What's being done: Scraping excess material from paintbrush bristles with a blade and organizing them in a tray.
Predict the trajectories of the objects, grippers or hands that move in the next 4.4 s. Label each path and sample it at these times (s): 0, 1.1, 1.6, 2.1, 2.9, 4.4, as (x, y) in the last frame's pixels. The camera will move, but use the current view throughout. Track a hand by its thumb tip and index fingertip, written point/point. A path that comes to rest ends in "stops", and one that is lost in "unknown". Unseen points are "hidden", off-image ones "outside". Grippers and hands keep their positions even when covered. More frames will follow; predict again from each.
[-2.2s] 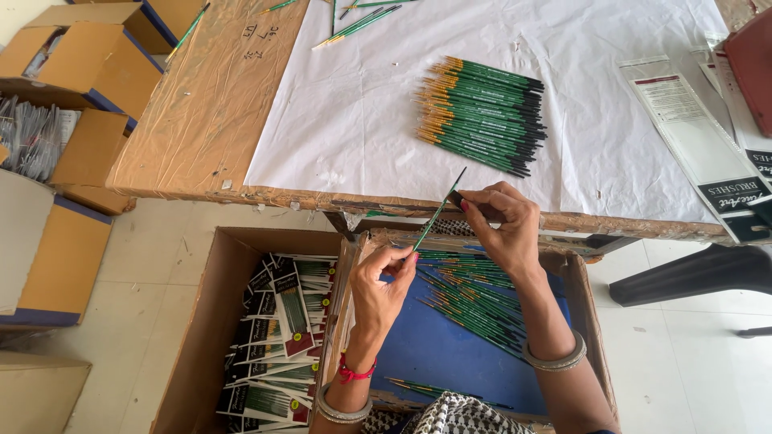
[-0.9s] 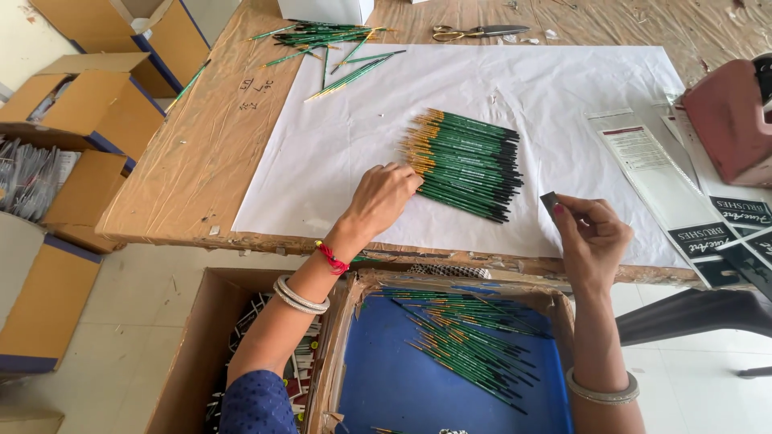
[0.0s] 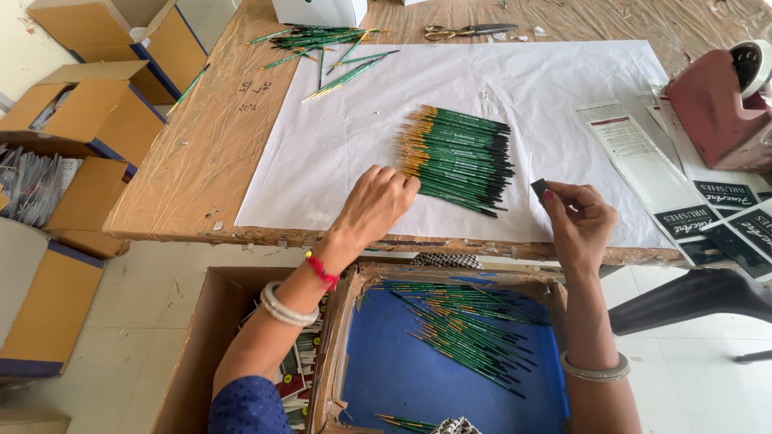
small dark scraping blade: (539, 189) (404, 251) (404, 250) (400, 249) (398, 249) (410, 238)
left hand: (395, 188)/(400, 188) (393, 292)/(387, 286) (393, 293)/(389, 286) (393, 294)/(390, 287) (396, 296)/(388, 290) (392, 298)/(391, 293)
right hand: (549, 193)/(549, 183) (417, 255)/(405, 248) (411, 256)/(402, 248) (412, 251)/(402, 243) (411, 255)/(401, 246) (417, 240)/(412, 233)

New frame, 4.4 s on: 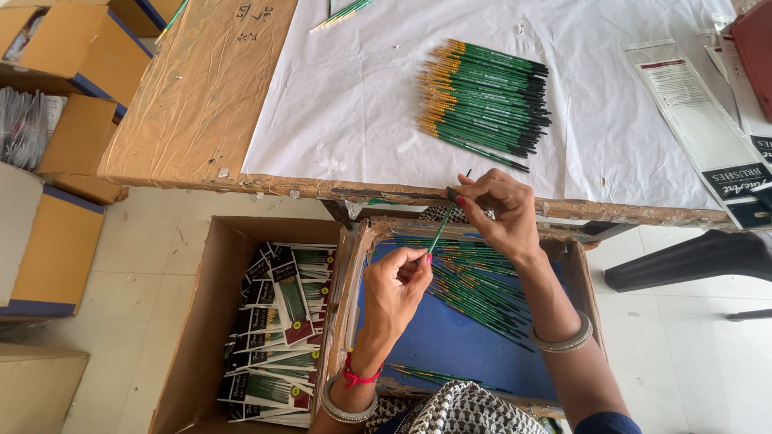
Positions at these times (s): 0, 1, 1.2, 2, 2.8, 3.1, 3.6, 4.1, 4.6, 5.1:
small dark scraping blade: (454, 195) (438, 213) (437, 213) (439, 216) (438, 215) (446, 211) (438, 217) (436, 217) (456, 195) (547, 117)
thin green paintbrush: (445, 219) (442, 219) (442, 219) (443, 223) (443, 223) (442, 223) (442, 222) (442, 223) (441, 226) (459, 240)
left hand: (431, 259)/(429, 254) (426, 257)/(427, 257) (427, 258)/(428, 259) (430, 259)/(431, 263) (431, 261)/(430, 263) (432, 262)/(428, 258) (435, 264)/(429, 258) (436, 265)/(428, 258) (428, 263)/(421, 257) (427, 275)/(424, 265)
right hand: (461, 198)/(456, 190) (452, 217)/(444, 211) (452, 218)/(443, 211) (453, 219)/(445, 215) (452, 220)/(444, 217) (459, 212)/(452, 208) (454, 221)/(443, 215) (449, 222)/(441, 215) (463, 204)/(463, 195) (555, 125)/(553, 118)

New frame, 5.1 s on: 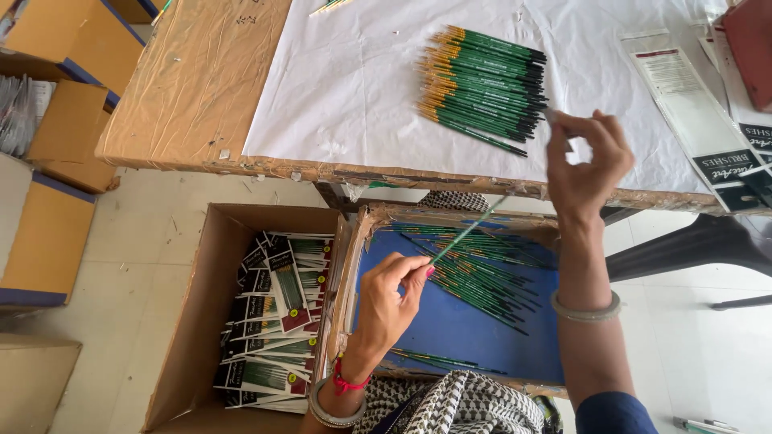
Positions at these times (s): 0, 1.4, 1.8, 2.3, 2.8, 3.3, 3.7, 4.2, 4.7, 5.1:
small dark scraping blade: (551, 117) (430, 234) (433, 229) (440, 221) (435, 229) (438, 222) (437, 228) (439, 229) (450, 207) (506, 144)
thin green paintbrush: (463, 234) (455, 207) (453, 204) (453, 207) (449, 209) (450, 207) (450, 207) (450, 207) (454, 203) (475, 239)
left hand: (431, 268)/(428, 258) (431, 246)/(419, 234) (435, 244)/(414, 232) (437, 244)/(418, 233) (433, 246)/(417, 235) (435, 246)/(417, 236) (438, 246)/(419, 237) (439, 246)/(419, 238) (436, 247)/(418, 239) (445, 271)/(430, 264)
right hand: (559, 124)/(557, 118) (444, 238)/(437, 233) (448, 233)/(441, 227) (450, 226)/(445, 219) (449, 234)/(444, 228) (451, 228)/(444, 221) (450, 232)/(444, 228) (453, 234)/(446, 229) (460, 212)/(458, 209) (511, 149)/(507, 146)

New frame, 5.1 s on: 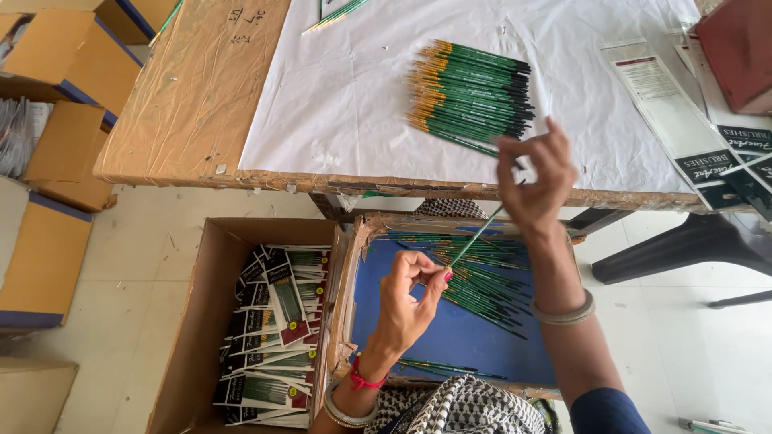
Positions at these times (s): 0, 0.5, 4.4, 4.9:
small dark scraping blade: (502, 143) (599, 193) hidden hidden
thin green paintbrush: (474, 239) (467, 251) (442, 81) (450, 95)
left hand: (445, 271)/(430, 264) (435, 267)/(427, 257) (419, 128)/(418, 124) (426, 138)/(429, 137)
right hand: (507, 148)/(503, 145) (609, 195)/(612, 194) unknown

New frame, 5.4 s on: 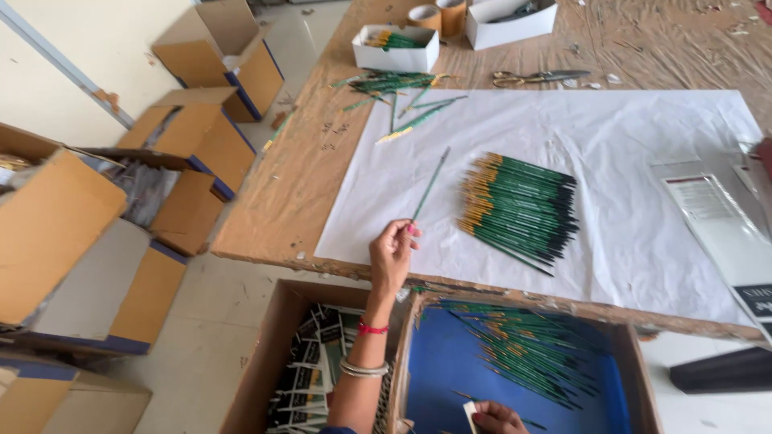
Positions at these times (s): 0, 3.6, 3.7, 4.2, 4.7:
thin green paintbrush: (428, 189) (402, 200) (435, 209) (550, 330) (553, 339)
left hand: (411, 225)/(415, 223) (415, 261)/(420, 259) (424, 265)/(429, 263) (520, 354)/(517, 348) (523, 360)/(521, 350)
right hand: (478, 416)/(472, 411) (496, 414)/(495, 418) (497, 413)/(496, 418) (584, 425)/(580, 425) (591, 417)/(589, 411)

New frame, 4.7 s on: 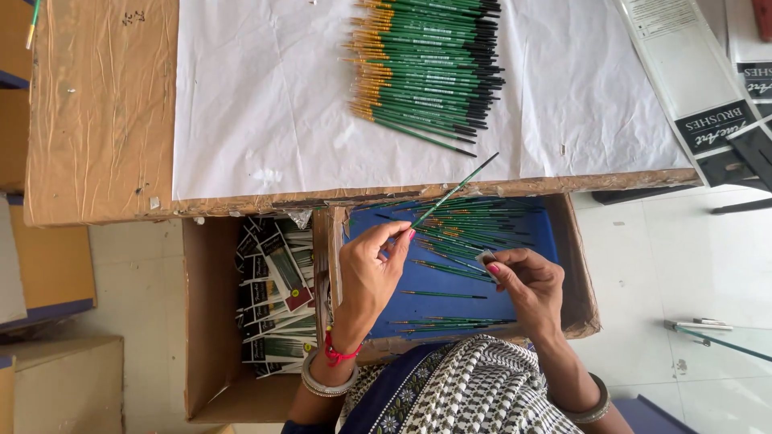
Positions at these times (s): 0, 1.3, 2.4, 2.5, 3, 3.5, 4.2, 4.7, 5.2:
small dark scraping blade: (486, 258) (443, 207) (429, 192) (436, 188) (520, 150) (550, 128) (562, 132) (398, 176) (381, 165)
thin green paintbrush: (450, 194) (433, 207) (429, 207) (429, 209) (454, 244) (445, 312) stops
thin green paintbrush: (415, 135) (415, 135) (415, 135) (415, 135) (415, 135) (412, 139) (338, 207) (318, 236) (297, 245)
left hand: (410, 234)/(407, 222) (400, 244)/(396, 235) (404, 251)/(398, 244) (403, 251)/(398, 245) (410, 263)/(405, 250) (370, 135)/(378, 123) (357, 223)/(351, 214) (354, 251)/(347, 243) (340, 253)/(337, 246)
right hand: (493, 266)/(492, 259) (457, 211)/(455, 204) (437, 200)/(439, 191) (442, 198)/(443, 189) (526, 157)/(530, 152) (559, 134)/(561, 127) (568, 137)/(569, 135) (413, 177)/(414, 174) (388, 170)/(391, 164)

